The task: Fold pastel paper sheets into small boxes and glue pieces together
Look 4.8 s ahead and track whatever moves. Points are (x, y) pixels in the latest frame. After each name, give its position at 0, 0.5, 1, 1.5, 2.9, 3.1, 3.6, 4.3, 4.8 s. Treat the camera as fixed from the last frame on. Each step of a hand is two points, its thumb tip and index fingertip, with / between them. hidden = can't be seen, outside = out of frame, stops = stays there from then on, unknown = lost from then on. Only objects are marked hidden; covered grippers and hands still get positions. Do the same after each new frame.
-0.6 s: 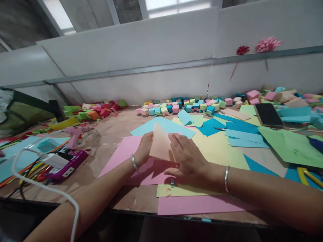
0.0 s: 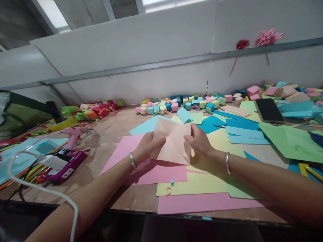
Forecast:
peach square paper sheet: (173, 141) (173, 131) (170, 130) (167, 134) (182, 147) (182, 147) (181, 148) (178, 147) (180, 158)
left hand: (169, 140)/(168, 139) (159, 131)/(156, 133) (151, 121)/(167, 129) (165, 133)/(163, 136) (172, 147)/(175, 145) (172, 147)/(174, 144) (174, 149)/(170, 151) (172, 147)/(164, 151) (174, 157)/(167, 159)
right hand: (187, 137)/(185, 131) (188, 131)/(188, 129) (189, 132)/(184, 128) (187, 130)/(182, 131) (183, 134)/(185, 135) (182, 135)/(185, 135) (178, 140)/(180, 135) (178, 141)/(181, 133) (178, 137)/(183, 140)

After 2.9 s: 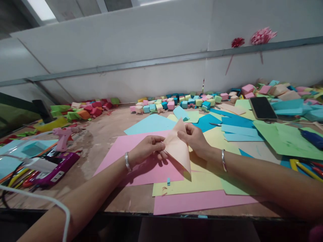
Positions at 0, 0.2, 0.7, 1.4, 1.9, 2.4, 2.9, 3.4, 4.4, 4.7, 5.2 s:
peach square paper sheet: (178, 146) (178, 147) (178, 147) (175, 146) (176, 157) (177, 162) (178, 159) (177, 161) (177, 181) (165, 157) (155, 145)
left hand: (168, 146)/(171, 144) (168, 146)/(170, 143) (170, 149)/(166, 150) (168, 147)/(160, 151) (170, 157)/(163, 158) (171, 161)/(166, 163) (170, 157)/(169, 159) (169, 160)/(165, 162) (169, 142)/(162, 153) (159, 131)/(150, 141) (148, 126)/(141, 133)
right hand: (179, 133)/(181, 134) (178, 134)/(181, 135) (174, 139)/(177, 135) (174, 140)/(177, 132) (174, 136)/(179, 140) (178, 131)/(181, 135) (176, 130)/(183, 140) (178, 128)/(183, 137) (164, 149)/(176, 156) (167, 147)/(179, 154) (170, 145)/(178, 155)

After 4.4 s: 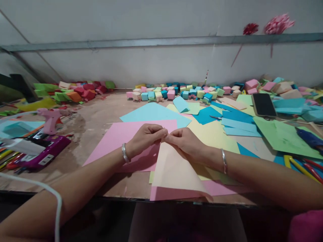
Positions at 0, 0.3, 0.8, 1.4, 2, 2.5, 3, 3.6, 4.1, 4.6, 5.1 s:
peach square paper sheet: (174, 171) (163, 147) (153, 133) (151, 126) (160, 121) (156, 123) (150, 94) (175, 101) (174, 103) (179, 111) (186, 122)
left hand: (168, 131)/(160, 142) (157, 120)/(148, 129) (146, 113)/(138, 120) (142, 109)/(142, 116) (155, 117)/(154, 121) (152, 121)/(158, 115) (149, 86)/(149, 81) (169, 103)/(168, 99) (169, 104)/(168, 101) unknown
right hand: (162, 138)/(174, 146) (166, 137)/(177, 144) (169, 135)/(176, 145) (176, 131)/(180, 138) (172, 134)/(171, 123) (174, 125)/(172, 123) (189, 112)/(185, 110) (183, 139)/(182, 143) (170, 183)/(174, 185) (259, 133)/(252, 124) (200, 124)/(196, 123)

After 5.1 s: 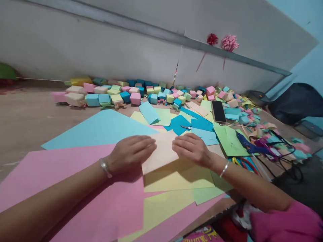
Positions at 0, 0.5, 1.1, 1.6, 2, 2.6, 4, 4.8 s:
peach square paper sheet: (163, 151) (162, 152) (157, 158) (158, 164) (161, 160) (168, 158) (160, 156) (160, 165)
left hand: (148, 153)/(159, 150) (148, 166)/(151, 171) (145, 159)/(142, 165) (144, 154)/(144, 158) (144, 150)/(149, 152) (151, 198)/(161, 154) (146, 149)/(146, 149) (147, 155)/(150, 158)
right hand: (177, 150)/(173, 151) (178, 160)/(178, 162) (169, 153)/(171, 151) (168, 163)/(166, 140) (170, 158)/(167, 145) (174, 145)/(176, 146) (175, 142)/(182, 148) (176, 147)/(181, 154)

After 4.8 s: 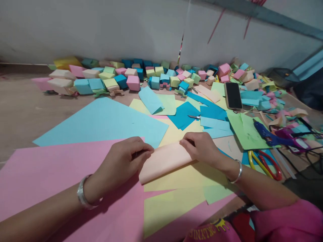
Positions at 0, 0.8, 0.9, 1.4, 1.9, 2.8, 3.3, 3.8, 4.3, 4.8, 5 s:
peach square paper sheet: (166, 161) (166, 162) (167, 161) (169, 161) (161, 167) (168, 163) (170, 163) (167, 162) (164, 166) (162, 167) (161, 168)
left hand: (150, 152)/(153, 154) (155, 154)/(158, 158) (158, 155)/(163, 159) (163, 154)/(168, 155) (163, 155)/(167, 157) (162, 155)/(166, 156) (163, 154)/(167, 156) (162, 155)/(166, 156) (161, 158)/(166, 158) (159, 159)/(161, 161) (159, 160)/(161, 161)
right hand: (183, 141)/(188, 148) (183, 143)/(191, 149) (183, 143)/(192, 148) (184, 142)/(190, 147) (171, 171)/(173, 166) (171, 204)/(170, 188) (182, 181)/(194, 174) (180, 184)/(175, 176) (175, 207)/(161, 179) (164, 207)/(145, 182) (160, 212)/(139, 184)

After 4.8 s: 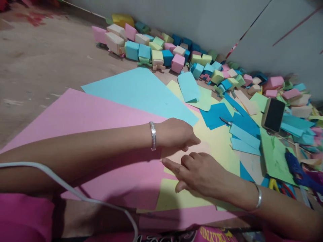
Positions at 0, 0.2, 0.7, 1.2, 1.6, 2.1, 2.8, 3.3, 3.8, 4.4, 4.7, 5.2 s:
peach square paper sheet: (184, 153) (182, 154) (186, 153) (182, 150) (206, 129) (211, 131) (203, 134) (196, 135) (201, 138) (202, 139) (200, 142) (196, 143)
left hand: (183, 146)/(185, 148) (182, 146)/(185, 148) (184, 143)/(184, 146) (192, 120)/(194, 121) (208, 99)/(208, 105) (196, 133)/(197, 136) (188, 142)/(185, 148) (189, 129)/(183, 129) (193, 127)/(194, 126) (194, 126)/(191, 130) (193, 126)/(192, 131) (185, 129)/(182, 134)
right hand: (175, 190)/(164, 160) (171, 192)/(159, 160) (208, 188)/(206, 167) (201, 144)/(198, 138) (218, 136)/(217, 140) (223, 144)/(215, 141) (210, 153)/(206, 156) (208, 142)/(210, 144) (217, 141)/(223, 141) (221, 137)/(217, 134) (221, 135)/(217, 140) (211, 137)/(215, 142)

